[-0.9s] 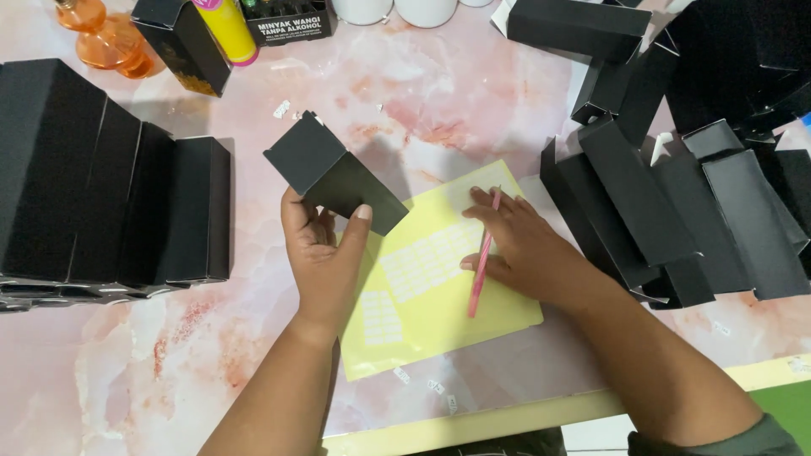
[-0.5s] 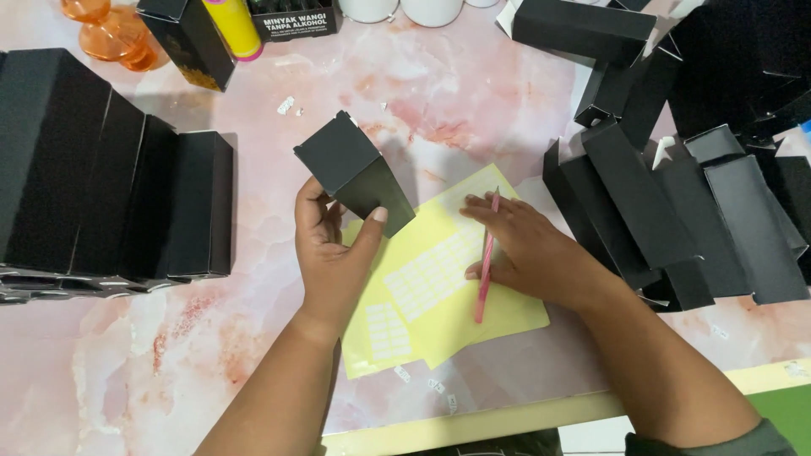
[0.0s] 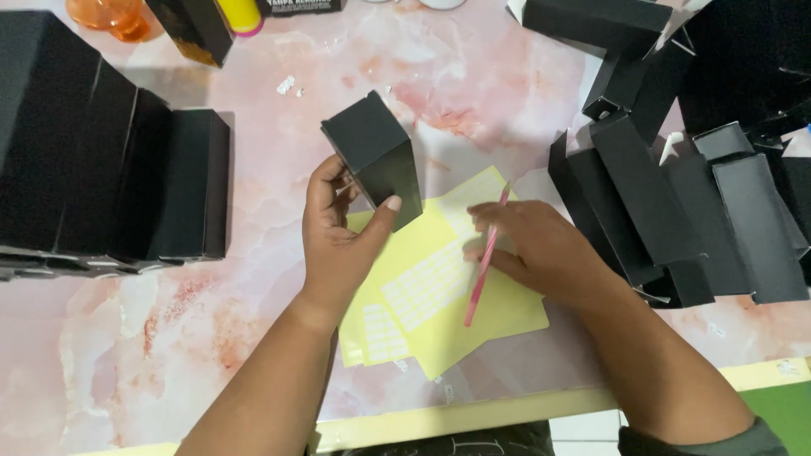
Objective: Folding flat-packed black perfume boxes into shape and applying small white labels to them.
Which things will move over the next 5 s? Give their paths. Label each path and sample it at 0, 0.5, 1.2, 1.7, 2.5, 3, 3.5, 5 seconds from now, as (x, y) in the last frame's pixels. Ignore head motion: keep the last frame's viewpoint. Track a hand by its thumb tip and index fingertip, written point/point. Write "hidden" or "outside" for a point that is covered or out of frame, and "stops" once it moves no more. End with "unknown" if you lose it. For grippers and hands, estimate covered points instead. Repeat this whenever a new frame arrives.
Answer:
black perfume box: (374, 158) (407, 182) (412, 181) stops
pink pen: (487, 256) (551, 146) (512, 162) (503, 162) (512, 159) (509, 158) (510, 156) (478, 141)
left hand: (397, 202)/(354, 152) (401, 231)/(393, 176) (403, 229)/(397, 172) stops
right hand: (477, 252)/(477, 221) (480, 174)/(494, 173) (442, 181)/(459, 188) (442, 188)/(457, 199) (442, 185)/(462, 195) (440, 181)/(459, 194) (446, 182)/(466, 195) (453, 199)/(457, 197)

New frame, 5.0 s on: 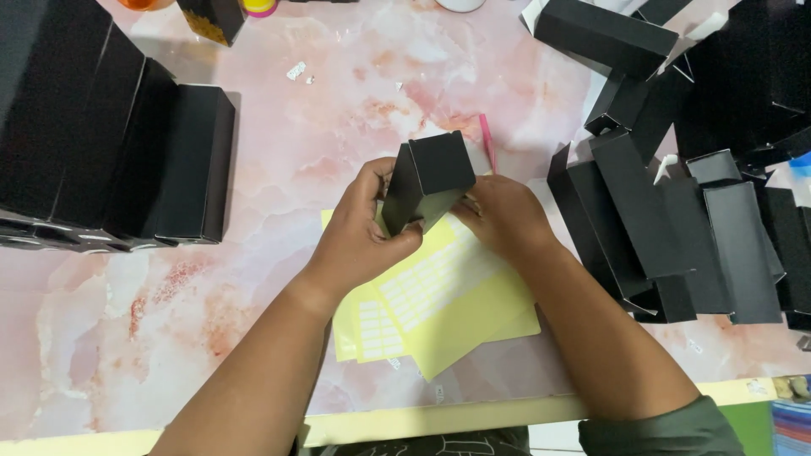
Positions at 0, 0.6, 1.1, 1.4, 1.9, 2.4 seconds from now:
left hand: (414, 228)/(412, 173) (415, 230)/(412, 173) (415, 230)/(413, 173) (417, 230)/(414, 174) (422, 241)/(410, 170) (408, 252)/(386, 240)
right hand: (456, 203)/(459, 201) (457, 199)/(471, 202) (451, 210)/(458, 205) (458, 211)/(459, 211) (447, 222)/(448, 217) (513, 180)/(518, 178)

